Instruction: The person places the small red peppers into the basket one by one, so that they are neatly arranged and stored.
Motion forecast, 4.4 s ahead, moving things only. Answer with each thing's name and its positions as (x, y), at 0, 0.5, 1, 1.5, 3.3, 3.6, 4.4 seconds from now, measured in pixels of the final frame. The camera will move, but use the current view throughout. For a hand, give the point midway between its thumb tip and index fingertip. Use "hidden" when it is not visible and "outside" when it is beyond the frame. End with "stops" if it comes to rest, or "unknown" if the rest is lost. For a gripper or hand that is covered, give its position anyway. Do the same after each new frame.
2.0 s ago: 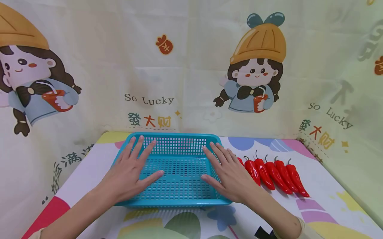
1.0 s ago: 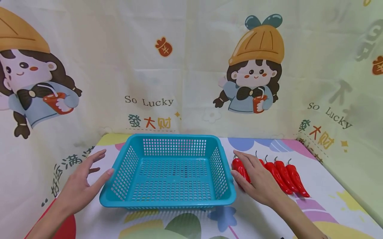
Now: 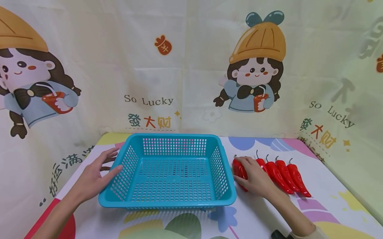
small red pepper: (240, 173) (239, 173) (239, 173) (237, 174) (230, 159) (224, 157) (200, 157)
right hand: (236, 172) (235, 174) (235, 175) (235, 175) (234, 156) (229, 154) (209, 155)

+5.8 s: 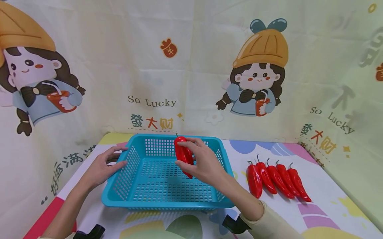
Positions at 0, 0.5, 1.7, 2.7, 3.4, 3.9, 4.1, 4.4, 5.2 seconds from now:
small red pepper: (184, 157) (173, 155) (148, 160) (148, 171) (144, 181) (139, 185) stops
right hand: (177, 156) (166, 153) (140, 157) (144, 168) (146, 170) (145, 171) (144, 168) (146, 161) (166, 162)

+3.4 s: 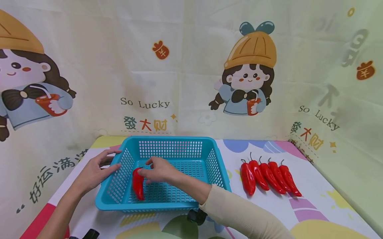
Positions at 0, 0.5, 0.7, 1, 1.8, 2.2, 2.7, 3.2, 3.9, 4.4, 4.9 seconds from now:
right hand: (140, 172) (139, 172) (138, 170) (141, 162) (161, 163) (169, 163) (182, 164) (197, 161) (218, 155) (229, 155) (236, 160)

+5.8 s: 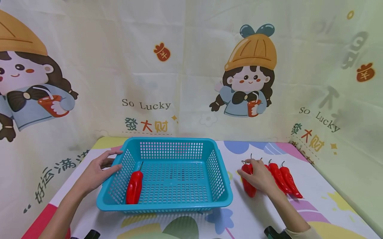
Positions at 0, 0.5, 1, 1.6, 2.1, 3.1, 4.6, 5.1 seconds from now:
small red pepper: (248, 181) (245, 180) (243, 180) (243, 175) (238, 166) (223, 160) (191, 166) (183, 167)
right hand: (244, 171) (242, 175) (241, 176) (241, 171) (236, 162) (222, 154) (187, 158) (179, 159)

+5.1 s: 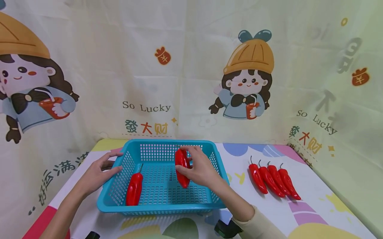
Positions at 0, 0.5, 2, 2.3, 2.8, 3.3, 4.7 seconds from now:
small red pepper: (183, 168) (174, 171) (161, 178) (158, 180) (149, 187) stops
right hand: (178, 160) (170, 164) (158, 179) (159, 180) (158, 181) (161, 176) (187, 163)

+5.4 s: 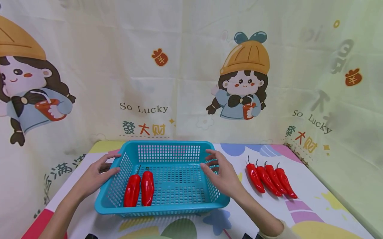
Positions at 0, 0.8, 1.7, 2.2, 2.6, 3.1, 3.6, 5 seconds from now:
right hand: (203, 160) (217, 160) (232, 163) (242, 164) (250, 166) (253, 169) (253, 171) (249, 175)

